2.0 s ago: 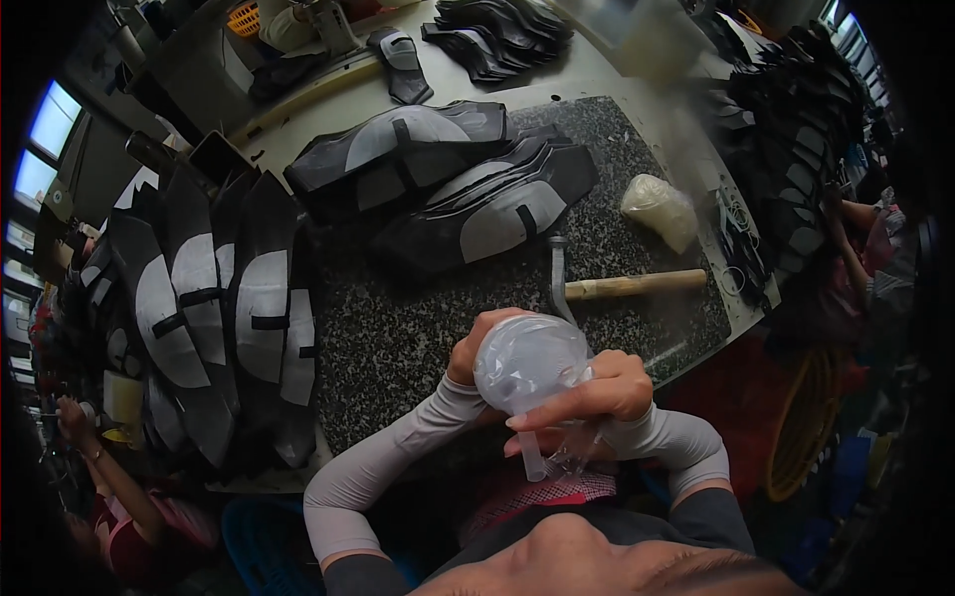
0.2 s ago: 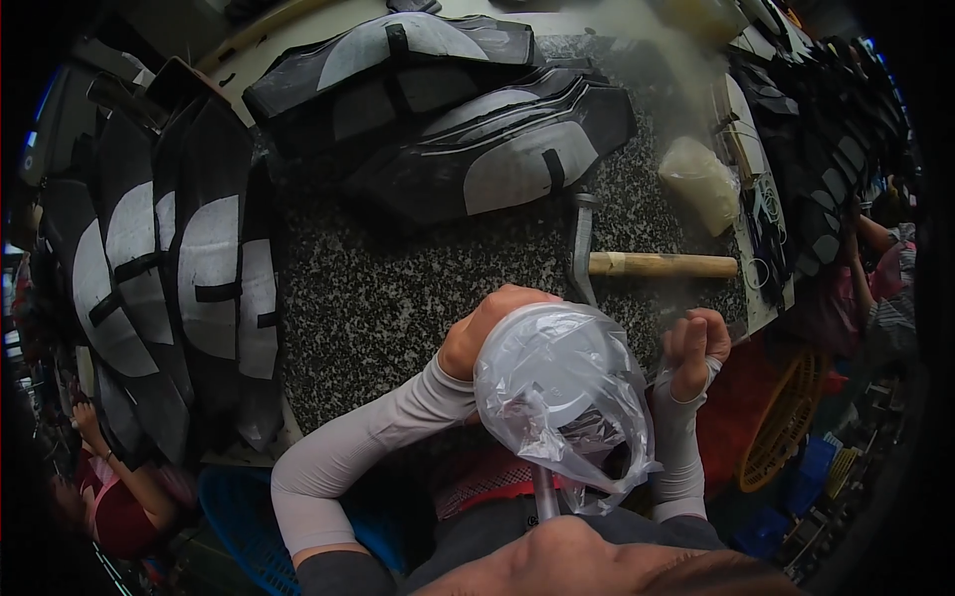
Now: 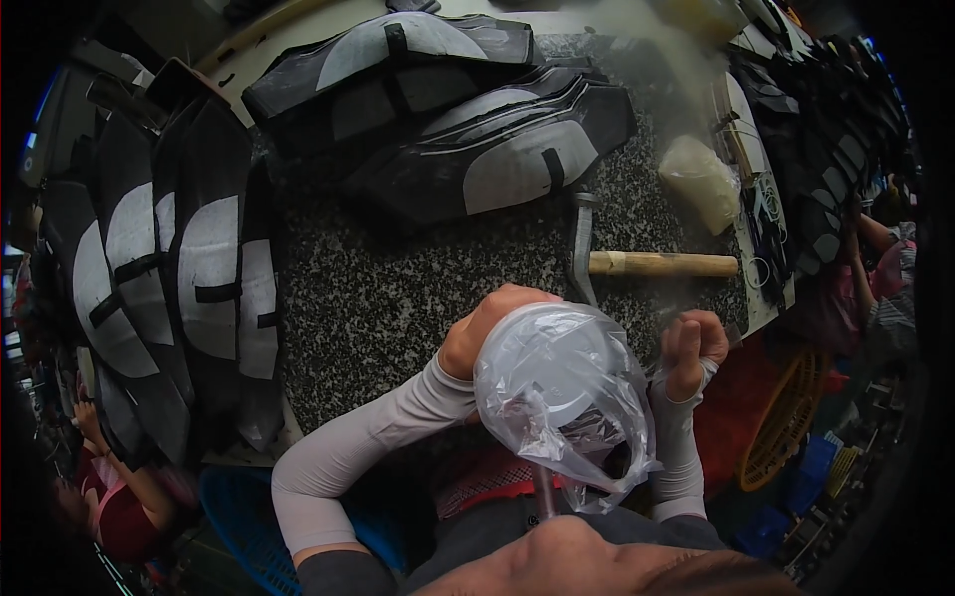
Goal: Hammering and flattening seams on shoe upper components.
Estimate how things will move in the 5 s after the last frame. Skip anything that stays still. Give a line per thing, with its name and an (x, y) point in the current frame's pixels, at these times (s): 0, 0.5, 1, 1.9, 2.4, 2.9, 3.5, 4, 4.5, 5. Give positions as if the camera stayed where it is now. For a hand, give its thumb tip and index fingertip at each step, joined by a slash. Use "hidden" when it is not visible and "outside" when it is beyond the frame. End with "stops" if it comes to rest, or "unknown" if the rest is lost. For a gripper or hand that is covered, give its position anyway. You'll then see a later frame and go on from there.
lidded drink cup with straw in clear bag: (549, 380) (550, 380) (550, 379) (550, 380) (551, 380) (561, 376) (517, 351) (567, 382) stops
blue plastic basket with scraps: hidden hidden hidden hidden hidden hidden (652, 388) (652, 388) (685, 386) (691, 394)
small clear plastic wrapper: (657, 372) hidden hidden hidden hidden (653, 368) (677, 406) (594, 469) hidden hidden
left hand: (554, 372)/(552, 306) (553, 371)/(549, 302) (552, 372)/(549, 304) (552, 369)/(548, 303) (549, 368)/(546, 303) (547, 377)/(546, 305) (494, 356)/(500, 289) (436, 372)/(402, 285) (611, 422)/(621, 399) (658, 397)/(641, 390)
right hand: (690, 325)/(679, 321) (682, 326)/(675, 324) (681, 325)/(673, 325) (674, 328)/(669, 330) (675, 328)/(668, 328) (717, 332)/(690, 328) (689, 414)/(686, 409) (595, 470)/(598, 466) (603, 451)/(607, 448) (622, 424)/(622, 408)

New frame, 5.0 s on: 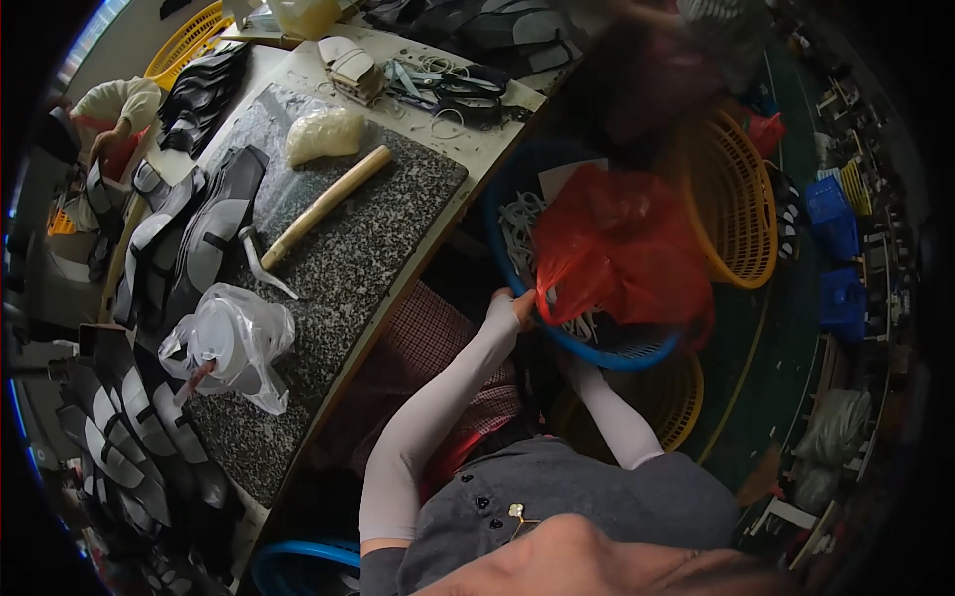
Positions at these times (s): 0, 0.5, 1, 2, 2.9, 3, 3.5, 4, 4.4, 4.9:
lidded drink cup with straw in clear bag: (228, 340) (228, 340) (228, 340) (228, 340) (228, 340) (228, 340) (237, 336) (250, 253) (267, 91) (278, 99)
blue plastic basket with scraps: (589, 261) (586, 273) (614, 258) (567, 241) (527, 293) stops
red plastic bag: (619, 253) (618, 258) (651, 232) (613, 239) (625, 211) (607, 219) (643, 207) stops
left hand: (534, 291)/(522, 298) (556, 312)/(553, 303) (582, 306)/(539, 275) (531, 295)/(523, 278) (478, 379)/(476, 338) (431, 422)/(430, 378) (279, 372)/(242, 344) (245, 347)/(226, 318) (200, 290)/(200, 278) (241, 216)/(213, 216)
right hand: (565, 337)/(555, 324) (561, 314)/(549, 305) (556, 344)/(543, 341) (597, 333)/(621, 319) (613, 283)/(616, 278) (611, 243)/(615, 230) (303, 368)/(257, 264) (256, 305)/(227, 242) (258, 133)/(251, 98) (329, 146)/(320, 104)

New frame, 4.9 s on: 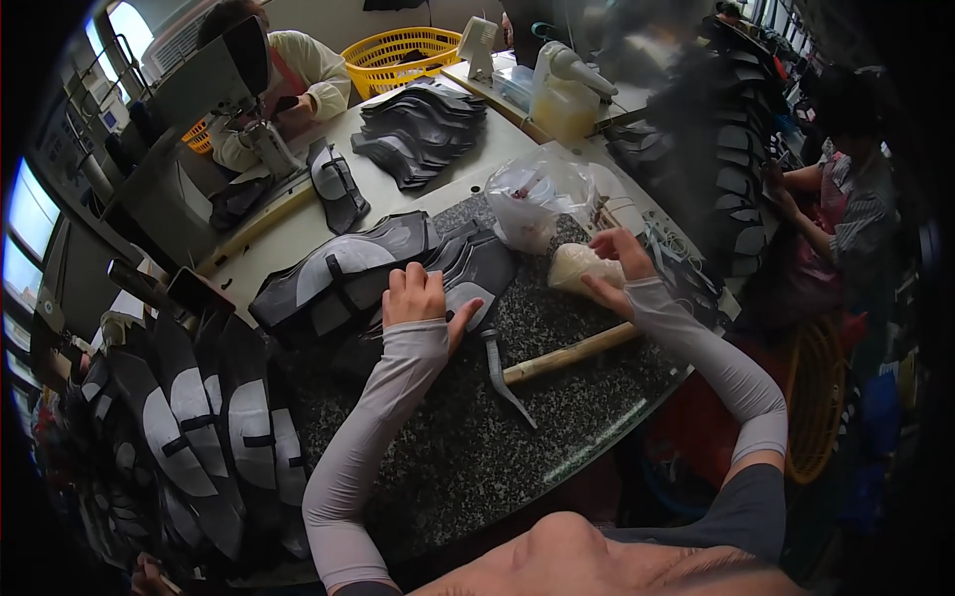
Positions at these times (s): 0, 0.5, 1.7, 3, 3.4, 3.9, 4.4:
wooden-handled metal hammer: (539, 365) (574, 376) (477, 278) (587, 420) (571, 435) (568, 432) (565, 442)
black and grey shoe upper: (463, 305) (423, 374) (401, 489) (487, 493) (484, 497) (486, 494) (479, 502)
stack of black and grey shoe uppers: (448, 276) (415, 335) (394, 329) stops
left hand: (471, 303)/(437, 284) (427, 371)/(416, 349) (369, 462)/(364, 444) (515, 445)/(518, 434) (514, 456)/(519, 441) (515, 452)/(512, 450) (509, 463)/(508, 461)
right hand: (584, 285)/(592, 242) (598, 384)/(604, 371) (470, 321)/(492, 292) (593, 445)/(594, 432) (586, 448)/(592, 438) (582, 454)/(583, 441) (579, 460)/(581, 444)

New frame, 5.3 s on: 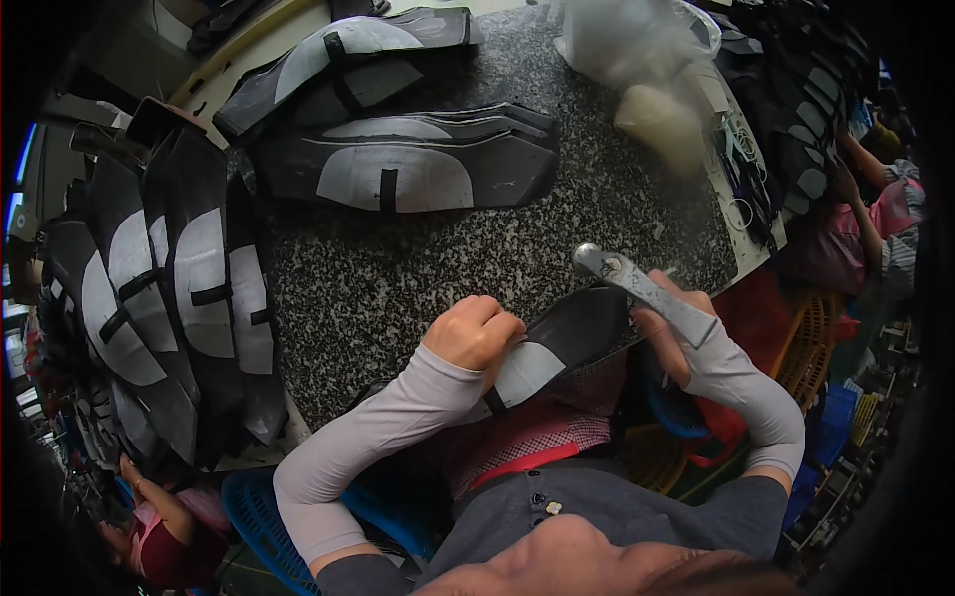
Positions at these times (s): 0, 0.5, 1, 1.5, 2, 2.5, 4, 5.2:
wooden-handled metal hammer: (645, 292) (648, 286) (604, 311) (585, 354) (583, 338) (548, 379) (584, 361) (550, 370)
black and grey shoe upper: (497, 387) (546, 351) (539, 358) (537, 364) (526, 369) (524, 368) (553, 344) (550, 341)
left hand: (512, 338)/(518, 329) (528, 325)/(530, 313) (509, 342)/(519, 323) (506, 348)/(506, 333) (484, 370)/(483, 358) (471, 383)/(472, 372) (468, 375)/(475, 361) (462, 392)/(459, 381)
right hand: (628, 325)/(635, 314) (629, 317)/(639, 305) (609, 343)/(617, 332) (590, 363)/(599, 352) (578, 366)/(585, 355) (573, 387)/(572, 369) (569, 385)/(570, 367) (552, 404)/(549, 376)

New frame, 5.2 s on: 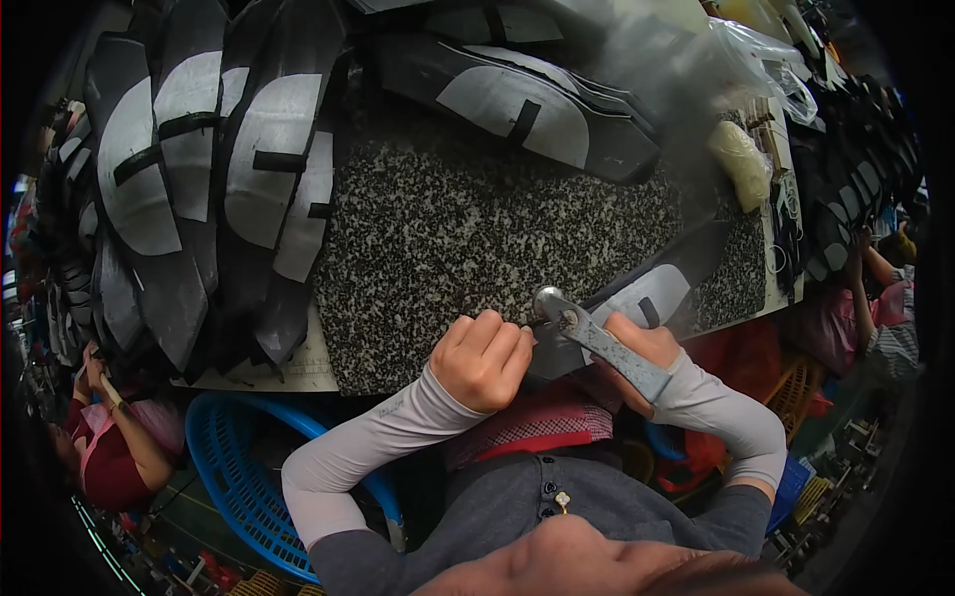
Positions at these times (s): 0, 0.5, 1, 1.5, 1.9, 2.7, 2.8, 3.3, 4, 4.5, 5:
wooden-handled metal hammer: (604, 344) (592, 321) (794, 240) (620, 66) (597, 40) (675, 326) (679, 322) (682, 311) (682, 317) (651, 332) (642, 334)
black and grey shoe upper: (639, 308) (643, 298) (108, 99) (131, 98) stops
black and grey shoe upper: (519, 113) (519, 113) (519, 113) (509, 111) hidden (546, 350) (547, 351) (545, 354) (545, 356) (541, 362) (541, 366)
left hand: (515, 347)/(518, 335) (560, 364)/(587, 346) (118, 242)/(103, 192) (566, 134)/(578, 92) unknown
right hand: (597, 379)/(604, 350) (608, 350)/(603, 331) (785, 257)/(763, 264) (604, 102)/(628, 91) (582, 101)/(618, 72) (672, 342)/(672, 340) (676, 340)/(678, 340) (674, 329)/(681, 327) (667, 336)/(676, 325) (655, 347)/(664, 334) (645, 356)/(655, 335)

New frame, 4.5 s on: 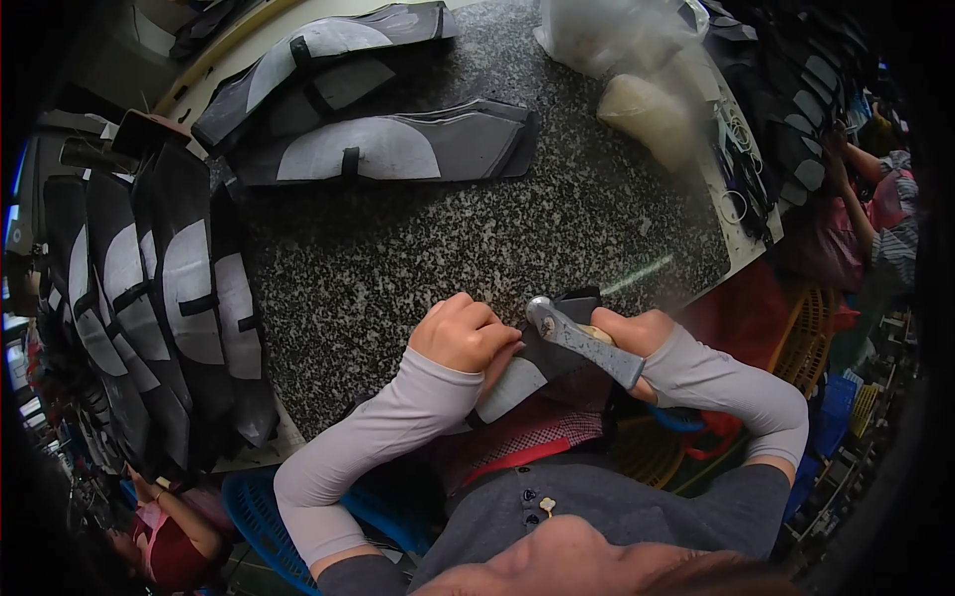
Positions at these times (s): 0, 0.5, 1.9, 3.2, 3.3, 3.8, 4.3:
wooden-handled metal hammer: (585, 343) (576, 346) (560, 388) (576, 325) (551, 360) (559, 352) (523, 369)
black and grey shoe upper: (477, 399) (481, 402) (483, 408) (516, 358) (520, 362) (521, 359) (523, 353)
left hand: (504, 348)/(512, 337) (499, 365)/(491, 340) (471, 387)/(471, 378) (481, 360)/(474, 345) (479, 362)/(470, 346) (468, 371)/(464, 362) (433, 392)/(439, 379)
right hand: (593, 357)/(601, 341) (585, 368)/(591, 344) (560, 397)/(568, 376) (563, 356)/(575, 340) (562, 368)/(567, 350) (553, 384)/(551, 363) (533, 393)/(542, 377)

